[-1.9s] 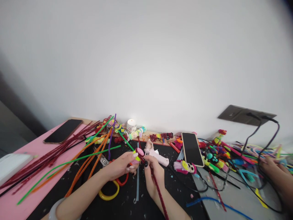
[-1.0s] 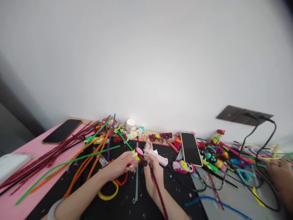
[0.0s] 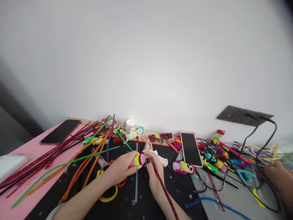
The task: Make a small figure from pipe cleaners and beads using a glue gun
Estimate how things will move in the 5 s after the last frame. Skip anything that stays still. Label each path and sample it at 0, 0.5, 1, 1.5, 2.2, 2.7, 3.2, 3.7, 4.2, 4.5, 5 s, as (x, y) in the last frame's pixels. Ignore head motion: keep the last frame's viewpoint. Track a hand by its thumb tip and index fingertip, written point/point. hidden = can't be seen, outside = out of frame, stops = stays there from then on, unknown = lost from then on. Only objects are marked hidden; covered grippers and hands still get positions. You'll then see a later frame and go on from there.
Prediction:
pink, yellow and orange pipe cleaner figure: (139, 160) (139, 161) (138, 158) (137, 156) (137, 156) (137, 155) (135, 159) (132, 156) (134, 166) (134, 156) (137, 152)
dark red pipe cleaner: (162, 183) (162, 184) (164, 183) (165, 182) (161, 183) (160, 185) (157, 186) (159, 176) (156, 179) (163, 172) (165, 171)
left hand: (140, 164)/(140, 162) (139, 166)/(139, 165) (140, 163)/(140, 160) (139, 161)/(139, 159) (138, 160)/(137, 160) (142, 155)/(136, 162) (140, 152)/(133, 164) (135, 149)/(129, 164) (137, 157)/(132, 175) (137, 149)/(131, 165) (141, 154)/(137, 157)

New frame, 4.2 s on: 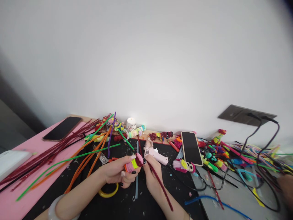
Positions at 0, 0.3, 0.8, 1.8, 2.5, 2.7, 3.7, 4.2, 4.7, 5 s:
pink, yellow and orange pipe cleaner figure: (135, 163) (135, 154) (138, 149) (136, 149) (137, 151) (137, 151) (140, 153) (139, 162) (141, 161) (138, 153)
dark red pipe cleaner: (157, 177) (163, 170) (165, 169) (157, 167) (159, 152) (159, 153) (162, 152) stops
left hand: (137, 155)/(132, 172) (138, 147)/(132, 162) (141, 152)/(138, 155) (141, 156)/(138, 144) (140, 158)/(139, 145) (140, 158)/(139, 145) (144, 159)/(140, 154) (144, 167)/(140, 162) (145, 161)/(139, 160) (143, 154)/(135, 154)
right hand: (143, 158)/(144, 170) (150, 156)/(149, 168) (150, 156)/(146, 158) (140, 164)/(143, 161) (139, 160)/(143, 156) (139, 160)/(141, 158) (149, 151)/(149, 156) (147, 151)/(149, 157) (147, 151)/(150, 157) (149, 150)/(150, 156)

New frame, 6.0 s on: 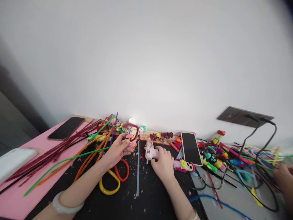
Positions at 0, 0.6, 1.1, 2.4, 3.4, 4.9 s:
pink, yellow and orange pipe cleaner figure: (131, 141) (134, 148) stops
dark red pipe cleaner: (132, 125) (125, 136) (133, 118) (140, 120) (132, 115) (145, 126)
left hand: (133, 139)/(129, 136) (135, 143)/(134, 138) (136, 145)/(137, 142) (137, 144)/(135, 142) (135, 142)/(132, 142) (135, 142)/(134, 139)
right hand: (155, 159)/(154, 149) (149, 153)/(148, 148) (147, 156)/(146, 152) (147, 157)/(147, 156) (148, 156)/(147, 155) (147, 157)/(147, 158)

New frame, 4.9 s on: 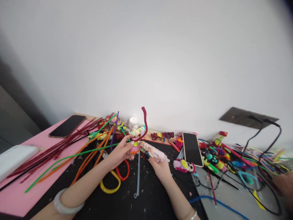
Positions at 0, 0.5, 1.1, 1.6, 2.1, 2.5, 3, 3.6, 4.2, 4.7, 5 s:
dark red pipe cleaner: (146, 125) (150, 132) (146, 126) (149, 131) (149, 132) (149, 131) (147, 128) (145, 126) (135, 116) (123, 111) (120, 110)
right hand: (147, 157)/(148, 157) (147, 157)/(148, 158) (148, 156)/(148, 156) (147, 157)/(147, 157) (147, 158)/(147, 156) (147, 157)/(147, 156) (148, 156)/(148, 154) (149, 155)/(148, 153) (148, 155)/(147, 151) (149, 154)/(149, 149) (148, 153)/(148, 152)

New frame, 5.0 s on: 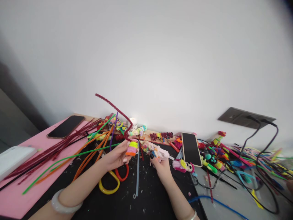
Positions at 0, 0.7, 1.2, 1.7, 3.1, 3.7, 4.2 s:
pink, yellow and orange pipe cleaner figure: (132, 149) (131, 148) (131, 147) (130, 147) (138, 153) (136, 159) (136, 160)
dark red pipe cleaner: (119, 111) (119, 111) (118, 110) (117, 108) (167, 182) (171, 171) (170, 166)
pale pink glue gun: (158, 151) (156, 152) (156, 152) (156, 152) (149, 151) stops
left hand: (133, 143)/(138, 139) (132, 143)/(137, 139) (132, 143)/(136, 140) (132, 143)/(137, 137) (141, 149)/(136, 137) (139, 151)/(140, 139) (138, 152)/(141, 141)
right hand: (148, 153)/(147, 152) (147, 154)/(146, 152) (147, 154)/(146, 152) (149, 156)/(148, 155) (145, 159)/(146, 166) (150, 155)/(152, 168) (152, 155)/(152, 167)

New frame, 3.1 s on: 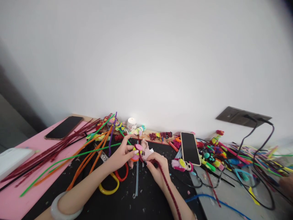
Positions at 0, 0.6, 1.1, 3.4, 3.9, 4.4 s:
pink, yellow and orange pipe cleaner figure: (137, 153) (136, 159) (136, 160) (138, 163) (140, 158) (141, 157)
dark red pipe cleaner: (166, 181) (170, 170) (169, 165) hidden (161, 175) (160, 173)
left hand: (141, 149)/(135, 137) (139, 151)/(139, 139) (137, 152)/(140, 140) (139, 157)/(143, 145) (142, 150)/(142, 140) (143, 149)/(141, 141)
right hand: (144, 159)/(146, 166) (149, 155)/(151, 168) (151, 154)/(151, 166) unknown

